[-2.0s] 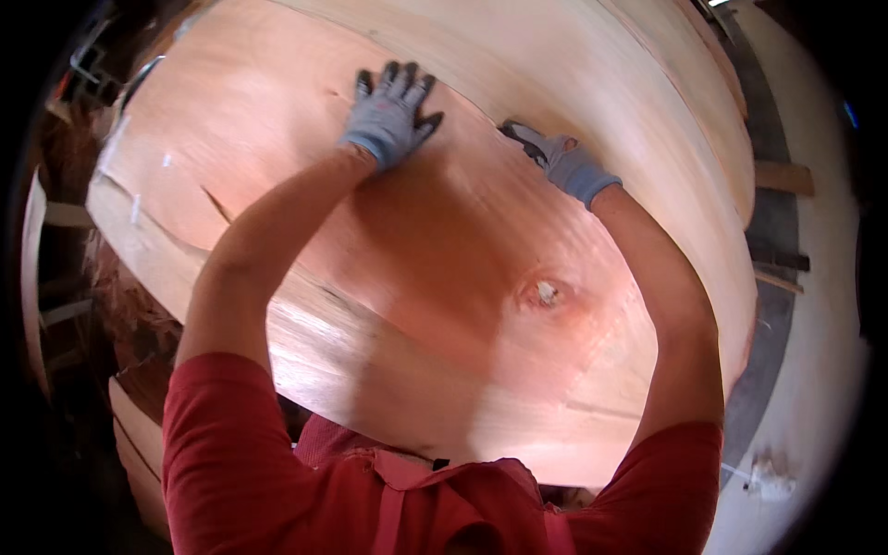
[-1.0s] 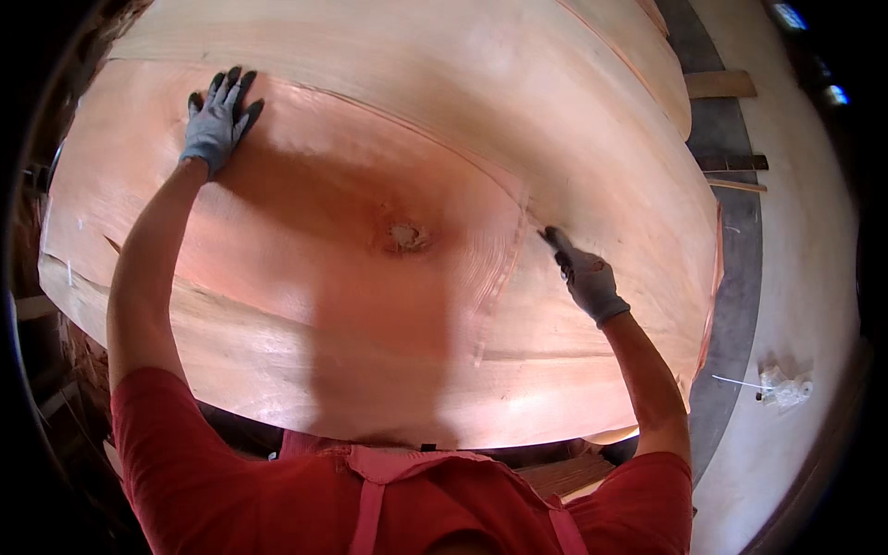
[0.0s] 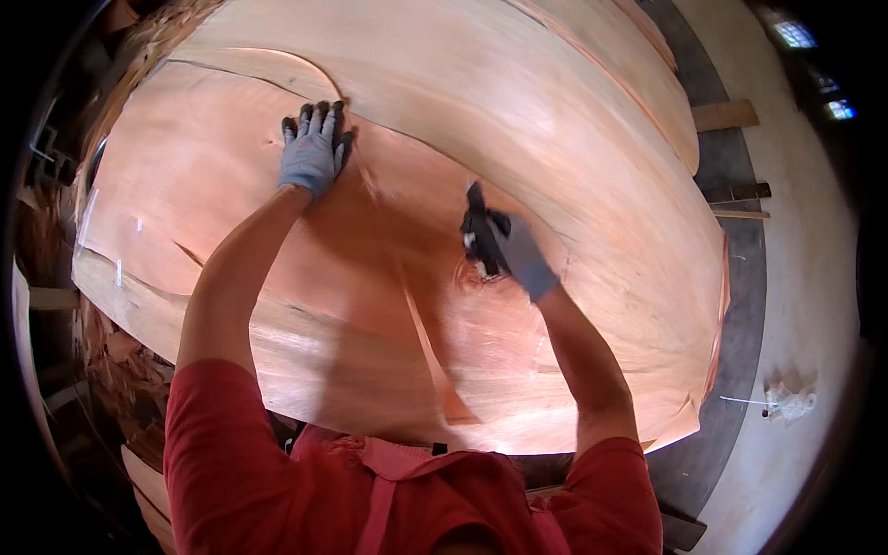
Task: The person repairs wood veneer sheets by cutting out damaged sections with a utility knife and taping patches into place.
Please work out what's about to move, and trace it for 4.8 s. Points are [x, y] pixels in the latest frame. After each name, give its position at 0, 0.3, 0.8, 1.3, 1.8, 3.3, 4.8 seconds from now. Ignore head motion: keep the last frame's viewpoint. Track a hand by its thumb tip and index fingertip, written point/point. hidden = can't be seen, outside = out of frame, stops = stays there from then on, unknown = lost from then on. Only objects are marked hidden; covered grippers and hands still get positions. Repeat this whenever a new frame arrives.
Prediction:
black utility knife: [480, 222] [424, 191] stops
long thin veneer strip: [395, 250] [380, 222] [383, 240] [101, 373] hidden hidden hidden
white perforated tape strip: hidden hidden hidden hidden [293, 465] [399, 287] [353, 222]
left hand: [345, 136]/[336, 101] [338, 141]/[325, 109] [362, 199]/[372, 183] [144, 461]/[131, 455] [296, 484]/[291, 456] [476, 229]/[470, 226] [390, 142]/[389, 152]
right hand: [476, 215]/[462, 221] [456, 175]/[458, 168] [460, 189]/[463, 176] [465, 175]/[464, 164] [488, 165]/[485, 155] [542, 237]/[552, 219] [520, 243]/[512, 217]

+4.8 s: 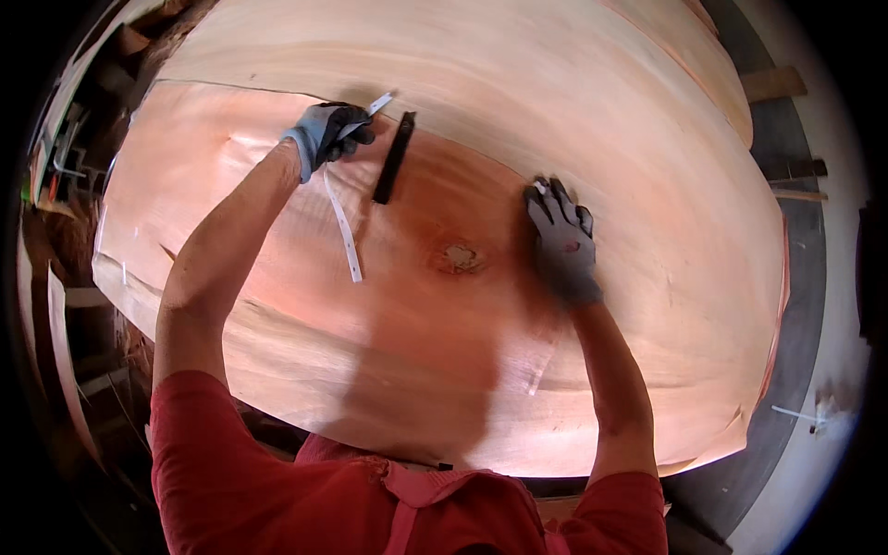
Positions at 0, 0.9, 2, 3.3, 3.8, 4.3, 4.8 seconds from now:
black utility knife: [394, 158] [394, 158] [394, 158] [394, 158] [424, 147] [460, 163] [264, 259]
white perforated tape strip: [337, 208] [359, 220] [246, 147] [98, 274] [133, 346] [168, 396] [198, 429]
left hand: [370, 114]/[374, 126] [364, 116]/[372, 127] [246, 83]/[251, 92] [86, 267]/[95, 277] [147, 373]/[154, 379] [176, 399]/[175, 403] [166, 410]/[179, 423]
right hand: [544, 226]/[533, 193] [395, 137]/[376, 107] [250, 99]/[241, 66] [221, 110]/[219, 88] [430, 162]/[466, 144] [479, 164]/[483, 136] [286, 269]/[285, 241]

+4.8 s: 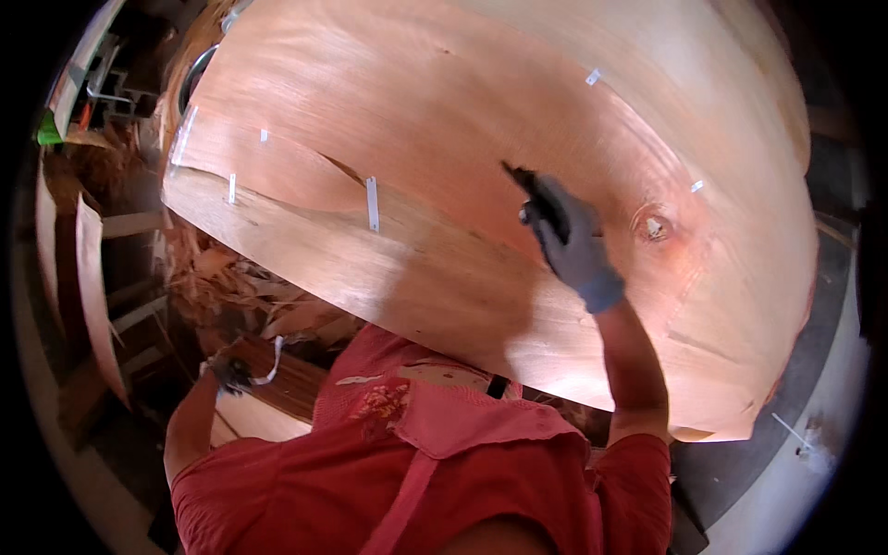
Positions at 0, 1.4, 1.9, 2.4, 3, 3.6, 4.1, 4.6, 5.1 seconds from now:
black utility knife: [534, 194] [377, 272] [390, 246] [388, 241] [475, 201] [511, 220] [533, 189] [584, 66] [570, 132]
large pink veneer patch: [479, 111] [479, 111] [479, 111] [479, 111] [479, 111] [479, 111] [464, 93] [476, 59] [465, 74]
white perforated tape strip: [273, 364] [310, 278] [326, 242] [304, 232] [260, 248] [285, 397] hidden hidden hidden
left hand: [235, 344]/[249, 358] [204, 256]/[267, 263] [290, 279]/[327, 243] [262, 242]/[305, 214] [238, 247]/[268, 248] [304, 401]/[302, 364] [262, 336]/[266, 322] [264, 306]/[272, 294] [248, 298]/[257, 280]
right hand: [534, 205]/[537, 178] [356, 305]/[346, 275] [365, 280]/[351, 279] [370, 263]/[358, 258] [459, 218]/[447, 205] [508, 236]/[518, 204] [535, 200]/[544, 192] [591, 74]/[601, 74] [573, 146]/[577, 133]

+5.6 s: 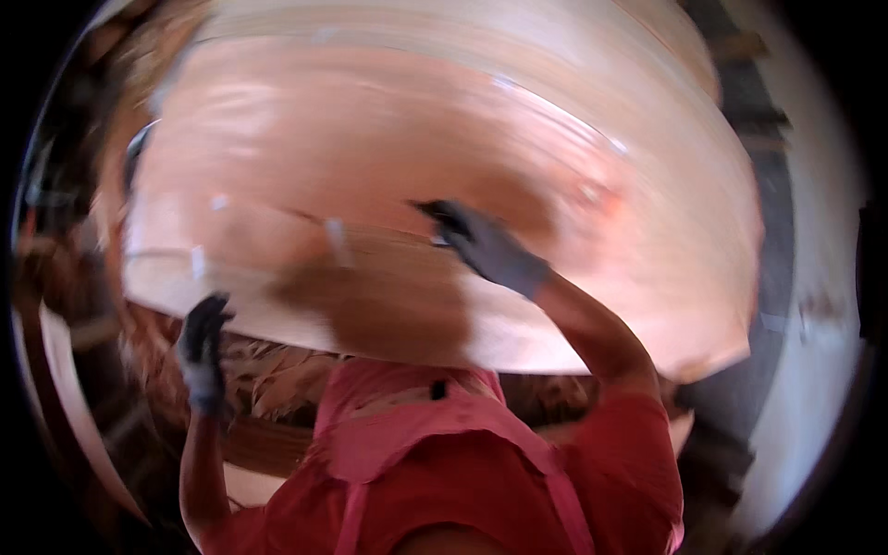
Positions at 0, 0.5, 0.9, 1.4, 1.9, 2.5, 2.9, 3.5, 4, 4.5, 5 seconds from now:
black utility knife: [433, 211] [382, 164] [292, 161] [281, 176] [326, 59] [333, 43] [299, 94] [223, 94] [190, 102] [189, 103] [249, 154]
large pink veneer patch: [382, 139] [382, 139] [382, 139] [399, 124] [381, 96] [412, 101] [414, 136] stops
left hand: [216, 323]/[219, 301] [169, 207]/[153, 191] [170, 203]/[156, 181] [206, 230]/[200, 204] [207, 230]/[199, 206] [204, 231]/[197, 205] [165, 211]/[163, 193] [199, 124]/[181, 114] [197, 124]/[162, 107] stops
right hand: [444, 234]/[437, 214] [407, 178]/[386, 159] [295, 183]/[296, 161] [282, 186]/[290, 174] [318, 93]/[319, 87] [324, 82]/[323, 77] [305, 103]/[303, 116] [235, 96]/[232, 85] [200, 102]/[195, 97] [196, 106]/[194, 99] [277, 157]/[250, 148]

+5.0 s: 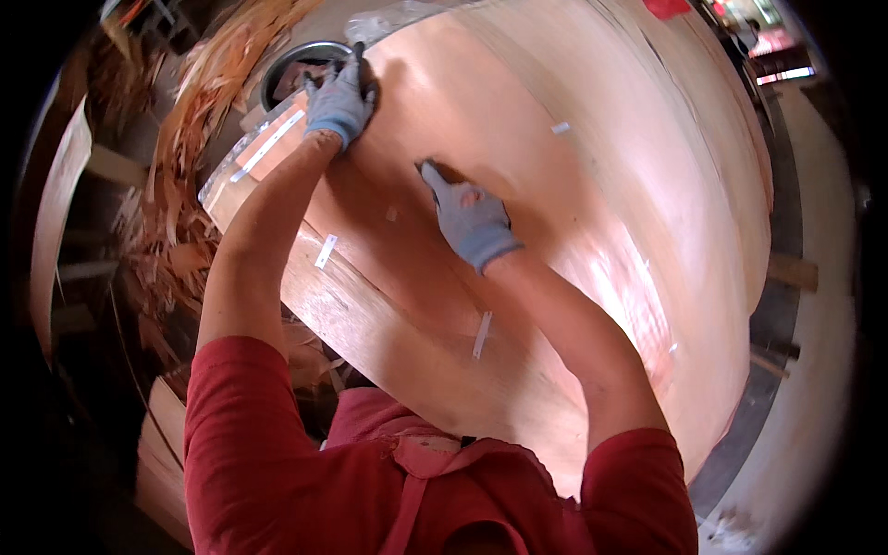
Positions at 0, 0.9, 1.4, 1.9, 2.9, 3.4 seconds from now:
black utility knife: [425, 169] [546, 324] [590, 370] [631, 397] [643, 362] [629, 351]
left hand: [373, 87]/[360, 43] [497, 218]/[520, 187] [560, 285]/[586, 262] [600, 336]/[619, 312] [595, 332]/[616, 308] [594, 331]/[615, 310]
right hand: [452, 196]/[427, 163] [553, 346]/[537, 318] [596, 383]/[580, 363] [629, 403]/[631, 385] [646, 370]/[643, 354] [637, 351]/[626, 339]

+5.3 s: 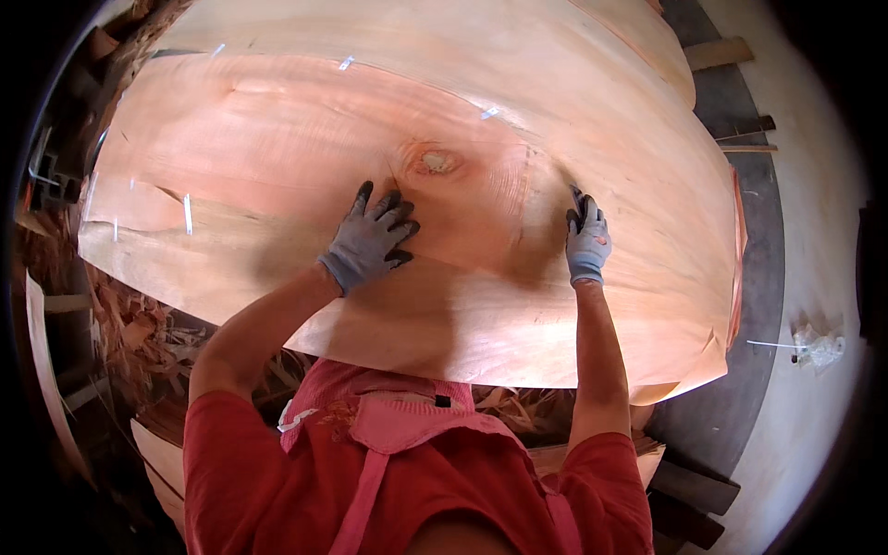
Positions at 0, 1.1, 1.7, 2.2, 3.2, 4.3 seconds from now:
black utility knife: [577, 200] [568, 205] [576, 219] stops
knotted veneer piece with long tail: [444, 201] [179, 289] [169, 270] [170, 277] [186, 401] hidden
left hand: [406, 258]/[413, 224] [159, 353]/[157, 343] [171, 332]/[168, 321] [169, 339]/[164, 327] [233, 392]/[244, 393] [278, 404]/[290, 415]
right hand: [571, 215]/[585, 196] [563, 235]/[570, 213] [512, 175]/[521, 155] [521, 174]/[527, 151] [495, 215]/[493, 192] [495, 211]/[495, 191]

